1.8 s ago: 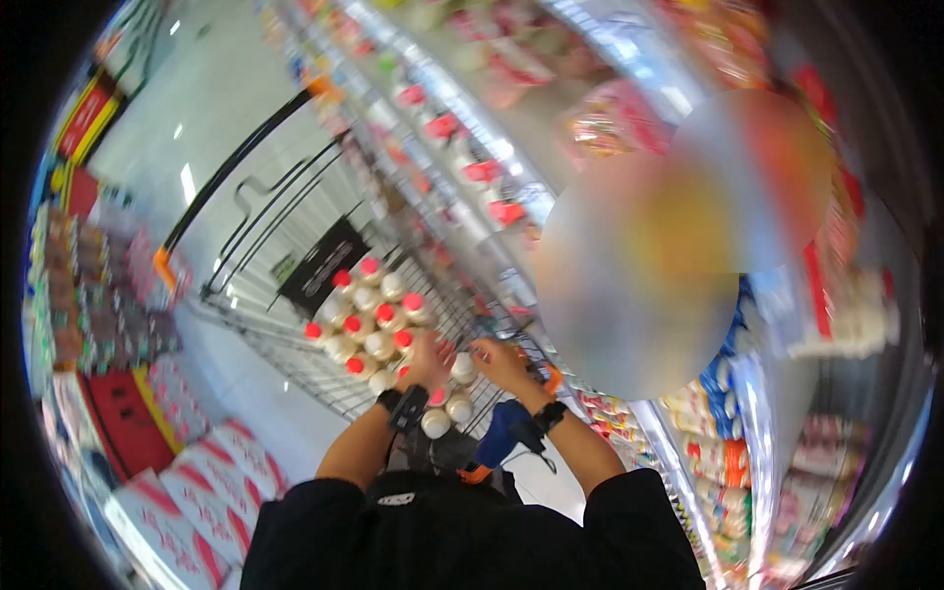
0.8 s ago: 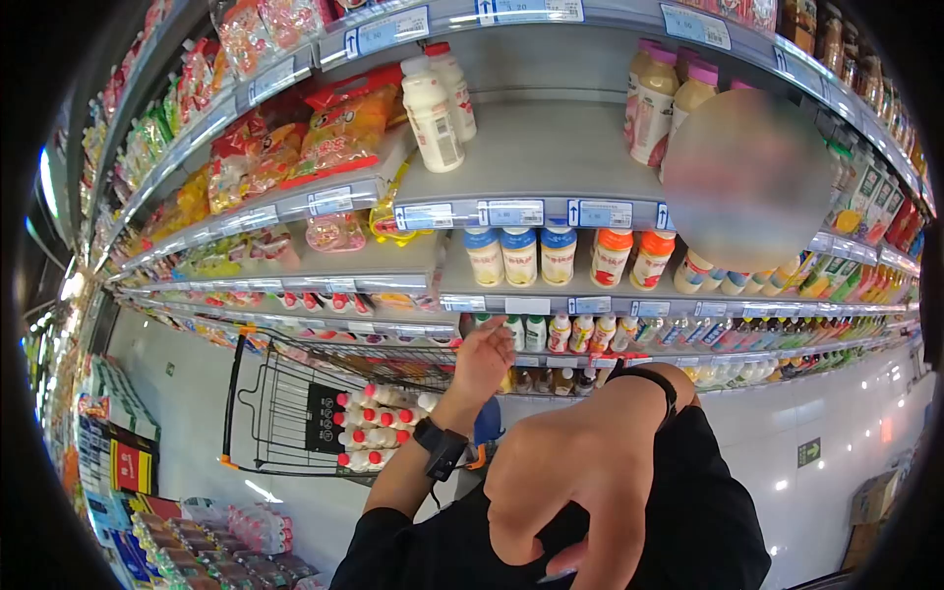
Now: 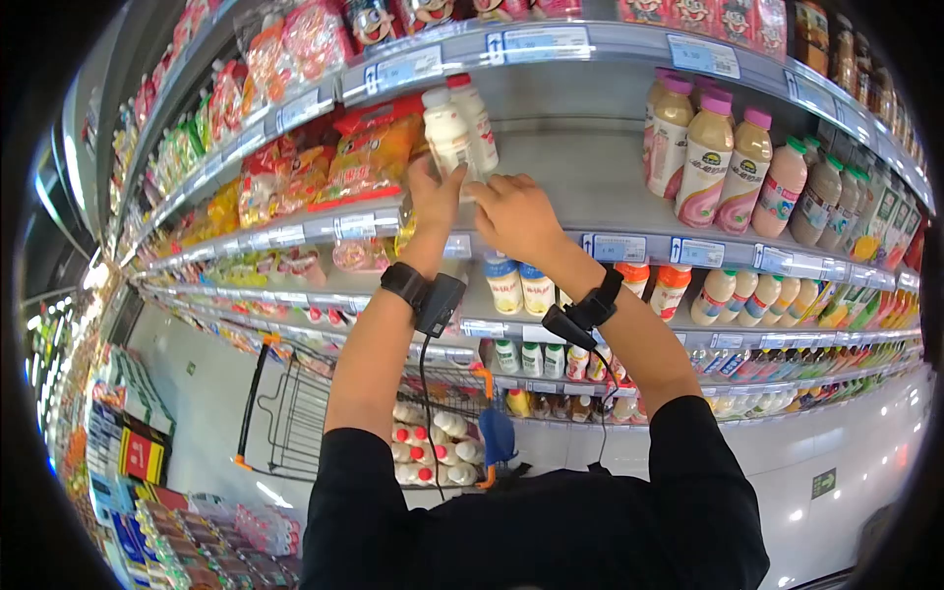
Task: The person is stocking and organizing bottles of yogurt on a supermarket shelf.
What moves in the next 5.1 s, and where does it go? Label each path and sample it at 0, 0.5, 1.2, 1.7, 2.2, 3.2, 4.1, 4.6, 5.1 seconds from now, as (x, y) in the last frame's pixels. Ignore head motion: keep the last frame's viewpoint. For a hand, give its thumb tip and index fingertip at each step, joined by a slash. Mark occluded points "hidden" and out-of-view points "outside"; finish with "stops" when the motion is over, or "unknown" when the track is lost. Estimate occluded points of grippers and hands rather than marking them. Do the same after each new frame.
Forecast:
white-capped yogurt bottle: (448, 139) (449, 133) (456, 145) (484, 191) (551, 338) (548, 419) (516, 428) (419, 389) (411, 406)
left hand: (460, 170)/(426, 160) (479, 161)/(456, 154) (479, 179)/(462, 165) (498, 203)/(462, 169) (533, 368)/(522, 321) (550, 416)/(571, 408) (527, 434)/(524, 417) (430, 402)/(415, 383) (411, 407)/(409, 403)
right hand: (480, 213)/(476, 200) (506, 195)/(510, 168) (488, 210)/(510, 162) (504, 219)/(519, 168) (577, 346)/(577, 296) (565, 354)/(572, 358) (514, 388)/(526, 385) (404, 385)/(405, 371) (408, 406)/(404, 396)

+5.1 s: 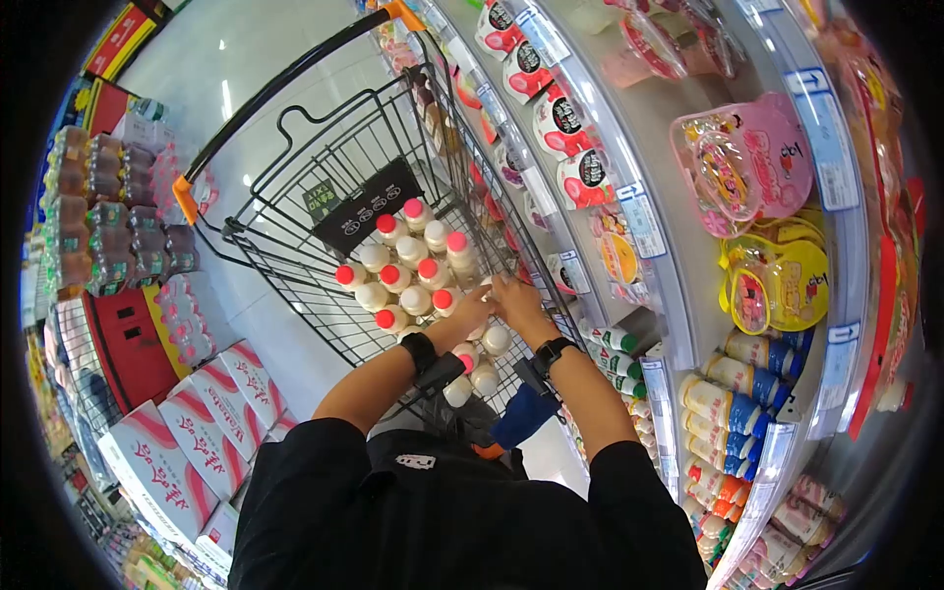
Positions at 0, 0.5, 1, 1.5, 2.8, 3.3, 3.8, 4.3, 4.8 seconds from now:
white-capped yogurt bottle: (488, 292) (484, 301) (489, 273) stops
red-capped yogurt bottle: (892, 395) (892, 395) (892, 395) (892, 395) (870, 391) (848, 505) outside (540, 568) (536, 507)
left hand: (495, 309)/(491, 286) (488, 317)/(491, 310) (518, 383)/(523, 388) (625, 503)/(616, 511) (813, 465)/(847, 444) (820, 485)/(867, 466) outside (506, 587)/(536, 564) (500, 528)/(532, 497)
right hand: (491, 300)/(497, 282) (491, 316)/(492, 288) (554, 432)/(555, 428) (607, 514)/(607, 514) (876, 371)/(877, 379) (835, 488)/(855, 502) outside (557, 586)/(574, 579) (567, 532)/(583, 527)

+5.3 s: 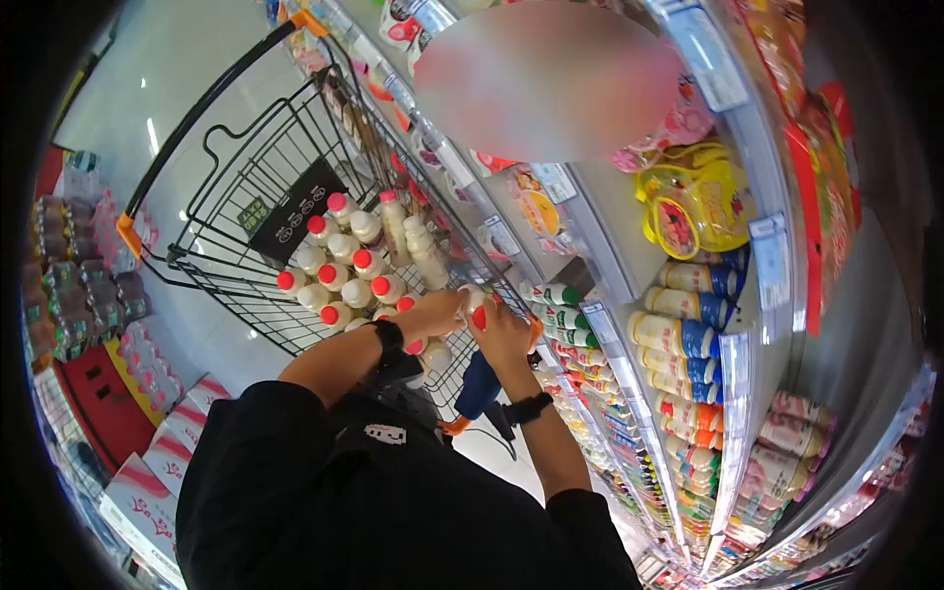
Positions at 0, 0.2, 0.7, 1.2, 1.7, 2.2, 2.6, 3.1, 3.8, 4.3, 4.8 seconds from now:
white-capped yogurt bottle: hidden hidden hidden (434, 351) (432, 351) (537, 434) (613, 537) (631, 584) outside (640, 578) (618, 565)
left hand: (458, 321)/(461, 303) (452, 317)/(458, 296) (444, 325)/(455, 301) (436, 325)/(436, 302) (422, 354)/(427, 338) (507, 405)/(535, 380) (578, 551)/(603, 521) outside/(637, 584) outside/(641, 581) (656, 576)/(656, 562) (638, 558)/(637, 549)
right hand: (474, 318)/(489, 302) (464, 308)/(475, 298) (463, 312)/(474, 294) (440, 342)/(458, 335) (434, 361)/(441, 351) (546, 470)/(562, 442) (615, 546)/(643, 529) (575, 589)/(617, 554) outside/(612, 581) (614, 587)/(603, 573) (670, 572)/(667, 579)

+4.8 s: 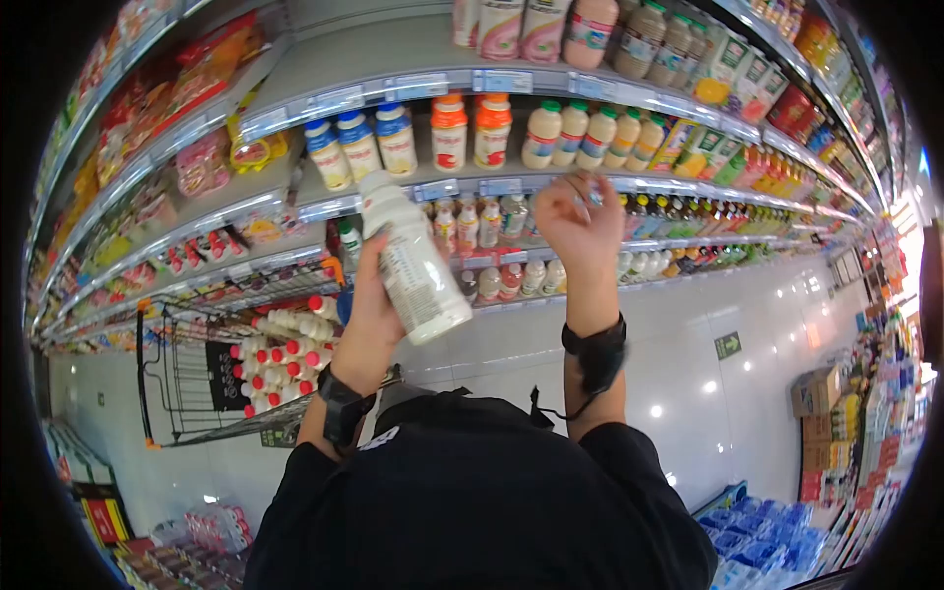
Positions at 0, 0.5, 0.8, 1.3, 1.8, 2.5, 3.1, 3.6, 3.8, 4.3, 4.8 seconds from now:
white-capped yogurt bottle: (411, 260) (427, 309) (446, 337) (457, 362) (426, 339) (352, 270) (365, 231) (347, 234) (318, 258) (311, 250) (356, 243)
left hand: (377, 226)/(422, 225) (391, 293)/(450, 278) (430, 363)/(478, 300) (447, 402)/(475, 336) (430, 377)/(455, 297) (344, 312)/(378, 226) (395, 302)/(399, 220) (361, 251)/(362, 206) (332, 284)/(351, 206) (290, 292)/(347, 195) (342, 287)/(379, 215)
right hand: (598, 172)/(594, 178) (537, 178)/(520, 174) (505, 188)/(487, 186) (488, 201)/(473, 202) (487, 191)/(472, 193) (434, 361)/(382, 305) (416, 328)/(409, 257) (403, 290)/(426, 232) (417, 308)/(437, 221) (382, 319)/(410, 250) (413, 321)/(416, 311)

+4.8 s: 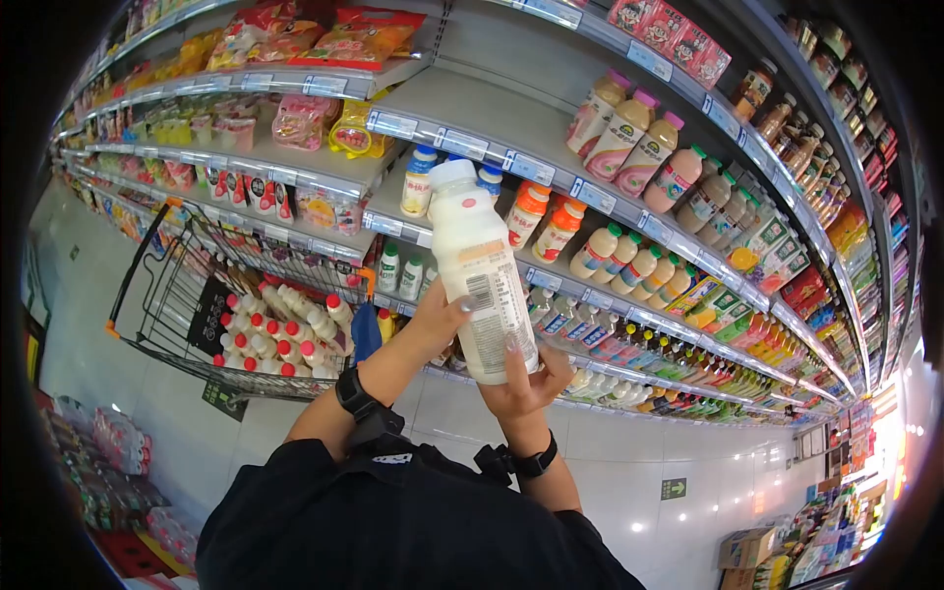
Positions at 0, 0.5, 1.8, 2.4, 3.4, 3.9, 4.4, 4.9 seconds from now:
white-capped yogurt bottle: (482, 274) (471, 279) (435, 208) (434, 194) (463, 180) (479, 53) (462, 57) (458, 54)
left hand: (469, 301)/(493, 261) (469, 314)/(482, 264) (426, 235)/(452, 224) (429, 231)/(452, 207) (453, 194)/(474, 145) (450, 111)/(444, 61) (442, 97)/(434, 60) (443, 103)/(432, 75)
right hand: (480, 354)/(509, 345) (459, 354)/(503, 343) (415, 292)/(461, 260) (436, 273)/(458, 256) (438, 226)/(456, 189) (446, 87)/(479, 70) (439, 92)/(460, 76) (440, 91)/(464, 78)

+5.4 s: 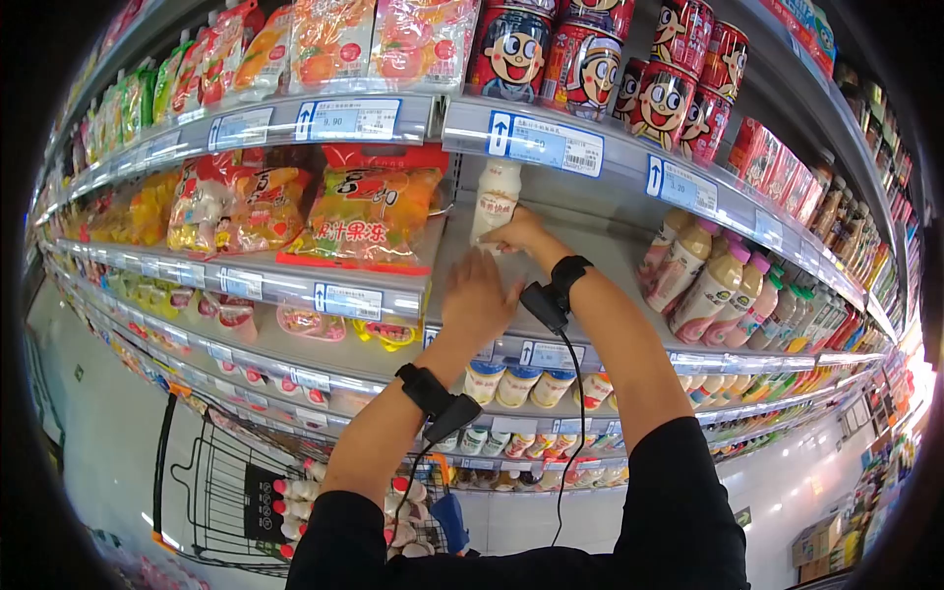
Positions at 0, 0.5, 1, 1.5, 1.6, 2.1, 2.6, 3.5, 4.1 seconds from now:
white-capped yogurt bottle: (496, 204) (491, 203) (480, 200) stops
pink-capped yogurt bottle: hidden hidden hidden hidden hidden (395, 535) (395, 535) (407, 534) (496, 549)
left hand: (510, 284)/(482, 250) (500, 294)/(479, 250) (494, 284)/(474, 242) (488, 355)/(500, 326) (486, 419)/(491, 397) (395, 563)/(392, 559) (378, 555)/(372, 549) (400, 545)/(386, 519) outside/(502, 556)
right hand: (481, 237)/(488, 225) (484, 232)/(488, 224) (483, 228)/(477, 224) (592, 420)/(581, 406) (575, 456)/(566, 445) (445, 541)/(440, 536) (390, 544)/(377, 525) (402, 544)/(393, 528) (509, 586)/(501, 551)

